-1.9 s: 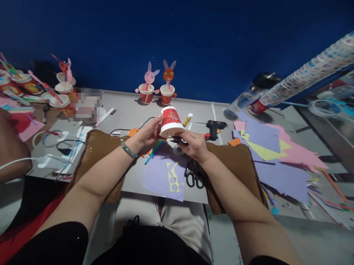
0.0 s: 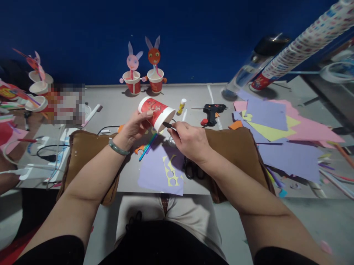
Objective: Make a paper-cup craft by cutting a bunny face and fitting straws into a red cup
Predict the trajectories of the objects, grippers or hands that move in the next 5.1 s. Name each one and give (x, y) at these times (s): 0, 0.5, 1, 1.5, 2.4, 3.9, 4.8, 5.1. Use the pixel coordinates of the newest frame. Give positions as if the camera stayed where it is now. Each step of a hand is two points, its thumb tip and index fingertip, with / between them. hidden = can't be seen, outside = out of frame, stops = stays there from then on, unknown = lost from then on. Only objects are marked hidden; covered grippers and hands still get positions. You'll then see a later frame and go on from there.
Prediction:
left hand: (153, 110)/(155, 109) (153, 109)/(156, 110) (152, 108)/(155, 110) (153, 109)/(155, 110) (155, 109)/(154, 110) (154, 107)/(155, 108) (149, 106)/(155, 102) (149, 111)/(154, 97)

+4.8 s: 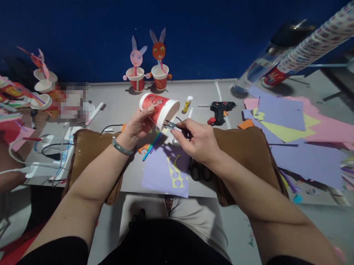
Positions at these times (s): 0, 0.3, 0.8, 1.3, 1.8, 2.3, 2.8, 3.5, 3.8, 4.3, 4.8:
red paper cup: (159, 110) (158, 107) (161, 110) (166, 115) (167, 116) (165, 113) (163, 111) (163, 114) (167, 116) (169, 113) (168, 132)
small dark thread snips: (176, 127) (180, 123) (184, 123) (186, 124) (187, 125) (186, 122) (185, 121) (198, 114) (194, 114) (186, 119) (183, 121)
left hand: (153, 105)/(159, 100) (154, 110)/(158, 95) (158, 118)/(159, 95) (166, 126)/(159, 105) (167, 127)/(159, 106) (163, 123)/(158, 105) (160, 121)/(157, 100) (151, 111)/(160, 102) (157, 111)/(164, 108) (158, 102)/(171, 125) (169, 125)/(169, 121)
right hand: (173, 131)/(176, 130) (178, 127)/(180, 126) (183, 125)/(185, 124) (187, 126)/(190, 127) (187, 125)/(189, 126) (186, 123)/(187, 125) (186, 122)/(187, 125) (183, 117)/(191, 118) (183, 118)/(190, 124) (178, 125)/(180, 121) (173, 126)/(179, 129)

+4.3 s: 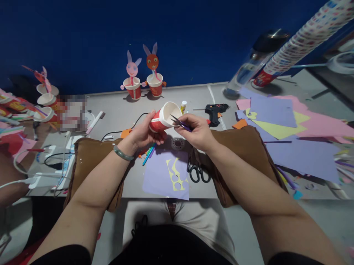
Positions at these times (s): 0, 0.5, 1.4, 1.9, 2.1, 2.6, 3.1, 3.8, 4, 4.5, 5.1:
red paper cup: (165, 118) (165, 137) (167, 139) (167, 140) (167, 140) (165, 140) (165, 141) (163, 139) (163, 138) (160, 141) (159, 141)
small dark thread snips: (181, 123) (178, 125) (178, 122) (179, 122) (179, 123) (174, 134) (173, 134) (177, 136) (177, 132) stops
left hand: (154, 108)/(167, 129) (165, 129)/(165, 126) (169, 131)/(166, 133) (168, 132)/(167, 134) (168, 131)/(166, 133) (168, 131)/(167, 133) (168, 132)/(168, 134) (166, 129)/(163, 133) (163, 127)/(162, 131) (161, 127)/(158, 132) (161, 127)/(158, 132)
right hand: (174, 129)/(175, 126) (169, 130)/(176, 133) (170, 129)/(175, 129) (169, 129)/(172, 128) (168, 129)/(171, 123) (172, 135)/(166, 132) (173, 134)/(167, 132) (174, 136)/(171, 135) (169, 136)/(175, 133) (169, 138)/(179, 134) (167, 137)/(180, 136)

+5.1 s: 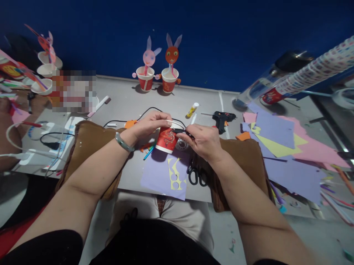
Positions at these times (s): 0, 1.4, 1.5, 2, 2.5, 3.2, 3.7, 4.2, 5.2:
red paper cup: (167, 138) (177, 122) (177, 121) (178, 121) (177, 124) (175, 128) (174, 130) (173, 132) (169, 139)
small dark thread snips: (184, 132) (188, 122) (188, 123) (188, 123) (187, 123) (188, 124) (188, 126) (187, 126) (187, 132)
left hand: (173, 125)/(168, 129) (178, 115)/(170, 120) (178, 115)/(170, 120) (179, 118)/(173, 122) (178, 117)/(171, 123) (176, 118)/(168, 124) (177, 119)/(168, 125) (174, 119)/(166, 126) (174, 128)/(165, 133)
right hand: (177, 136)/(187, 137) (184, 125)/(188, 128) (184, 125)/(188, 129) (185, 125)/(188, 129) (185, 125)/(190, 132) (185, 126)/(191, 131) (185, 127)/(191, 132) (185, 128)/(190, 134) (184, 134)/(192, 138)

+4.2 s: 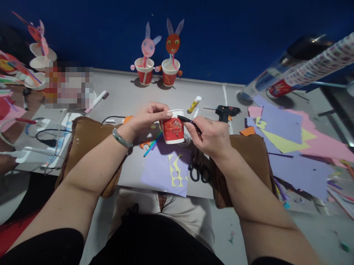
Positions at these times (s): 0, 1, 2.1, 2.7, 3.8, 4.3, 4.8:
red paper cup: (174, 127) (169, 135) (167, 141) (168, 138) (174, 132) stops
small dark thread snips: (189, 121) (189, 127) (186, 131) (186, 132) (186, 123) stops
left hand: (175, 114)/(167, 121) (175, 123)/(166, 128) (174, 127)/(165, 132) (172, 124)/(165, 129) (175, 119)/(170, 124) (175, 120)/(169, 124) (177, 121)/(172, 125)
right hand: (186, 123)/(192, 129) (185, 129)/(194, 133) (184, 133)/(194, 139) (185, 134)/(194, 139) (185, 126)/(191, 131) stops

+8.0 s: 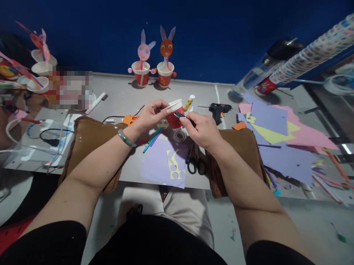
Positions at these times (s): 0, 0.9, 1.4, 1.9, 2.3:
red paper cup: (175, 115) (176, 115) (176, 113) (172, 121) (171, 126)
small dark thread snips: (183, 117) (183, 116) (184, 113) (197, 109) (196, 112)
left hand: (176, 110)/(169, 113) (176, 108)/(170, 112) (174, 107)/(169, 112) (170, 112)/(165, 114) (164, 115)/(163, 116)
right hand: (180, 118)/(186, 126) (181, 116)/(188, 126) (182, 113)/(190, 126) (188, 110)/(197, 117) (187, 113)/(190, 118)

